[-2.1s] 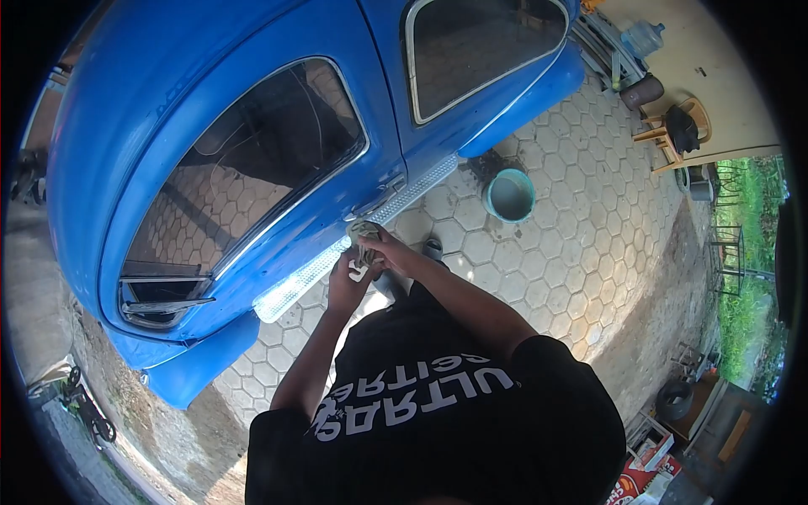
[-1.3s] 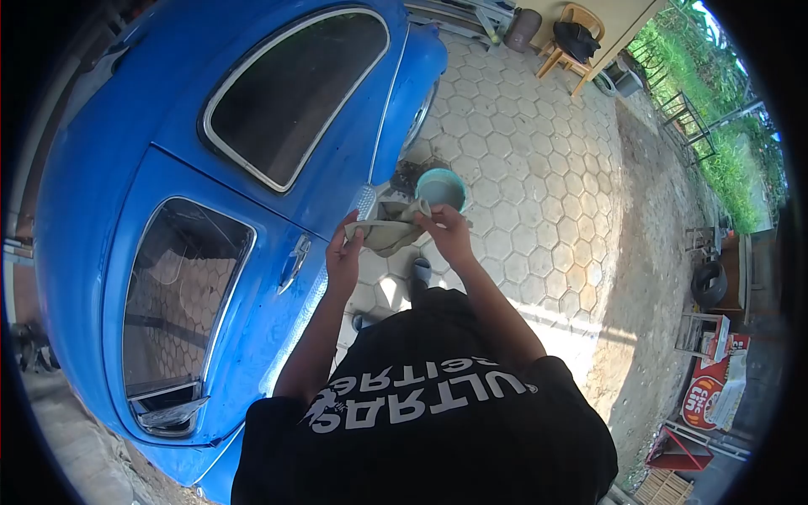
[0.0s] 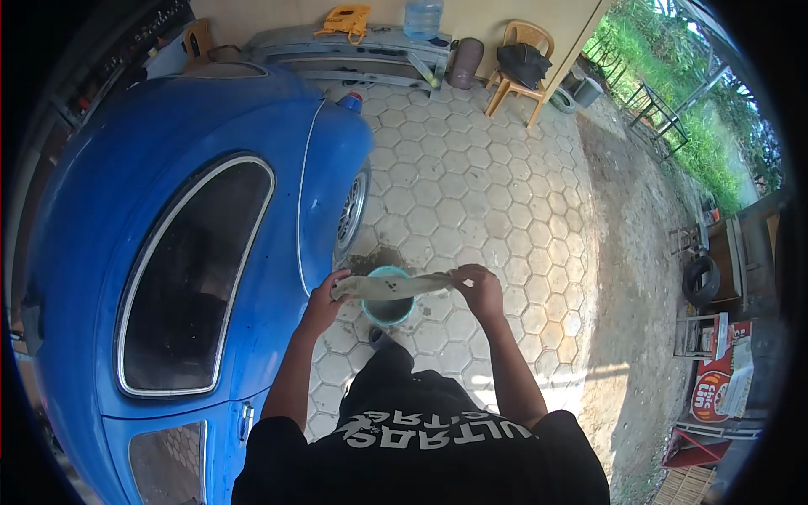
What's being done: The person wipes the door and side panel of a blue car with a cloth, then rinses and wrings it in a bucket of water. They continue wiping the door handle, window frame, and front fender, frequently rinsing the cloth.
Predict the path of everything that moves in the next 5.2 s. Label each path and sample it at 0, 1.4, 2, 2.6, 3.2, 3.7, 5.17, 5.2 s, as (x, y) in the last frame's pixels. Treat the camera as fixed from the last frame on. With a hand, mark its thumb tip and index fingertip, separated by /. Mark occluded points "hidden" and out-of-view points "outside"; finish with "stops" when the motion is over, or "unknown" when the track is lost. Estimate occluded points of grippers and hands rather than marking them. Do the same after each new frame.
grey-beige cloth: (394, 287) (462, 325) (415, 302) (389, 292) (379, 294) hidden (386, 280) (386, 279)
left hand: (350, 297)/(348, 272) (407, 357)/(402, 346) (363, 331)/(360, 327) (380, 301)/(385, 306) (392, 301)/(381, 298) (393, 306)/(392, 305) (390, 276)/(385, 278) (390, 275)/(384, 277)
right hand: (454, 282)/(455, 275) (489, 273)/(485, 262) (460, 253)/(452, 247) (405, 277)/(405, 277) (393, 291)/(388, 289) (398, 291)/(397, 291) (388, 279)/(386, 275) (388, 278)/(387, 274)

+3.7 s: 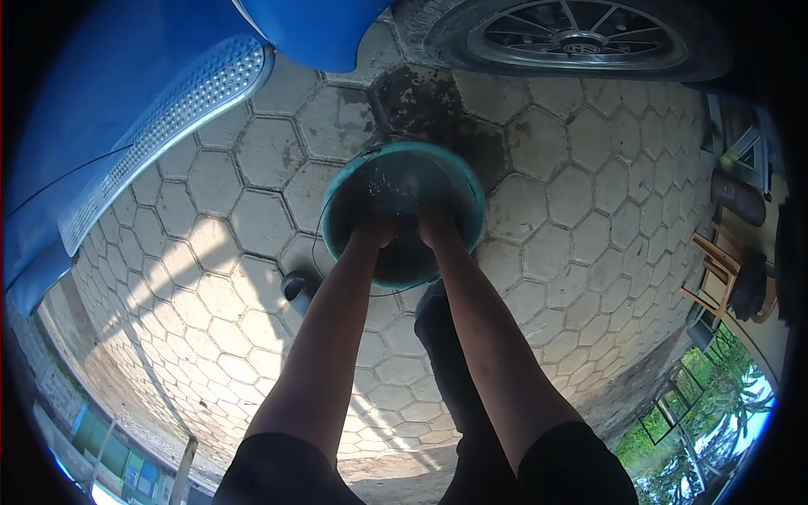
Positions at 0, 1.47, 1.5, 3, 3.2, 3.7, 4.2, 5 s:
grey-beige cloth: hidden (498, 421) (502, 420) (587, 364) (551, 294) (463, 267) (392, 310) (413, 245)
left hand: (390, 222)/(390, 217) (508, 355)/(489, 329) (512, 349)/(492, 322) (453, 242)/(428, 233) (413, 254)/(388, 245) (440, 269)/(445, 311) (414, 258)/(435, 286) (466, 297)/(435, 298)
right hand: (425, 218)/(425, 214) outside outside unknown

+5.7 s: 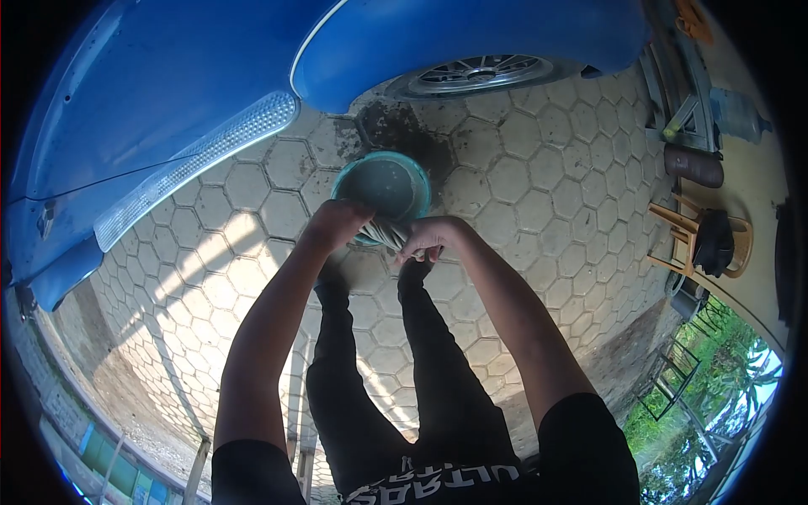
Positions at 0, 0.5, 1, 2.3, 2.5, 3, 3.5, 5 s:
grey-beige cloth: (386, 234) (380, 213) (381, 218) outside outside outside outside (111, 457)
left hand: (363, 228)/(366, 215) (394, 224)/(373, 234) (381, 214)/(384, 249) outside/(270, 500) unknown
right hand: (398, 265)/(402, 252) (393, 209)/(385, 198) (387, 210)/(383, 203) unknown

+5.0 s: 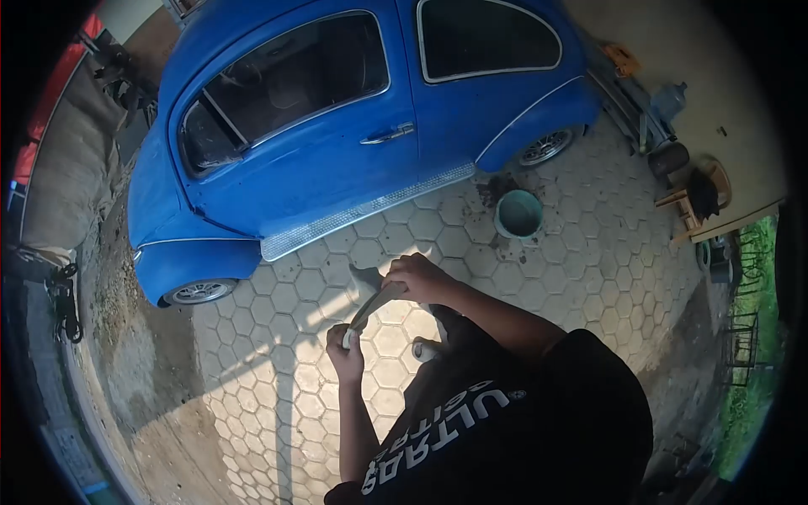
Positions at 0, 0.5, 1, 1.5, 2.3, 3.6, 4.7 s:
grey-beige cloth: (372, 300) (489, 260) (465, 262) (430, 276) (401, 386) (231, 412) (192, 326)
teal plastic bucket: (518, 215) (518, 215) (519, 214) (519, 217) (495, 236) (257, 300) (274, 338)
left hand: (355, 332)/(353, 329) (477, 256)/(478, 252) (464, 255)/(465, 262) (423, 277)/(418, 289) (384, 394)/(387, 388) (229, 412)/(230, 408) (190, 331)/(189, 325)
right hand: (401, 294)/(388, 285) (503, 264)/(500, 233) (498, 229)/(507, 222) (523, 211)/(523, 212) (498, 229)/(505, 232) (231, 279)/(236, 283) (265, 335)/(260, 340)

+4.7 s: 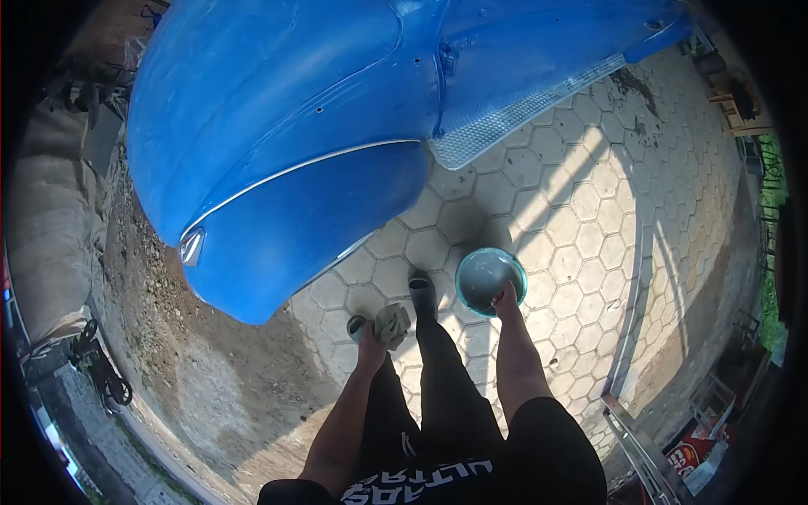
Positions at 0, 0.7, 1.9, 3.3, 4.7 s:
grey-beige cloth: (390, 326) (412, 294) (430, 190) (419, 157) (428, 147)
left hand: (392, 336)/(381, 326) (390, 281)/(410, 286) (379, 183)/(390, 166) unknown
right hand: (506, 279)/(503, 289) (470, 291)/(468, 287) (426, 187)/(427, 190) (418, 165)/(426, 154) (423, 146)/(428, 146)

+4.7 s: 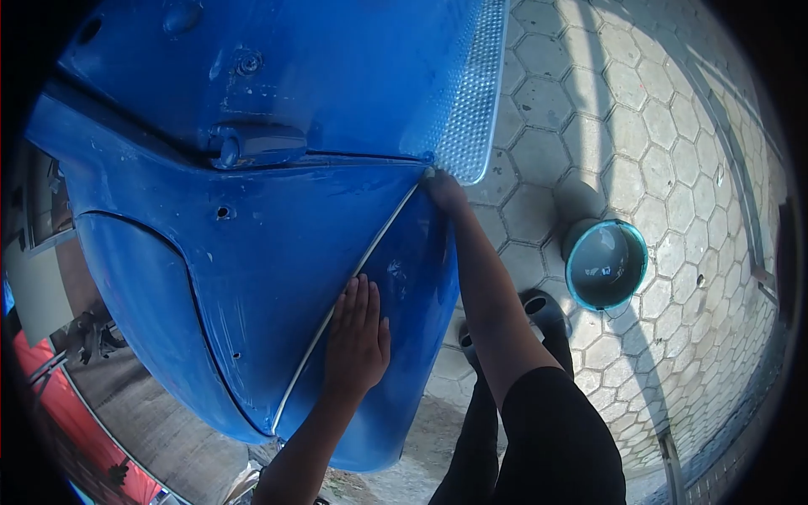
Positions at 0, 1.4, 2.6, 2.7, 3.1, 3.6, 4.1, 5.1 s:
grey-beige cloth: (433, 174) (390, 422) (282, 429) (292, 390) (239, 393) (237, 310) (284, 231) (353, 262)
right hand: (427, 179)/(432, 172) (389, 422)/(393, 415) (302, 437)/(279, 422) (287, 394)/(285, 373) (236, 396)/(230, 382) (236, 320)/(229, 300) (273, 250)/(291, 213) (335, 282)/(353, 259)

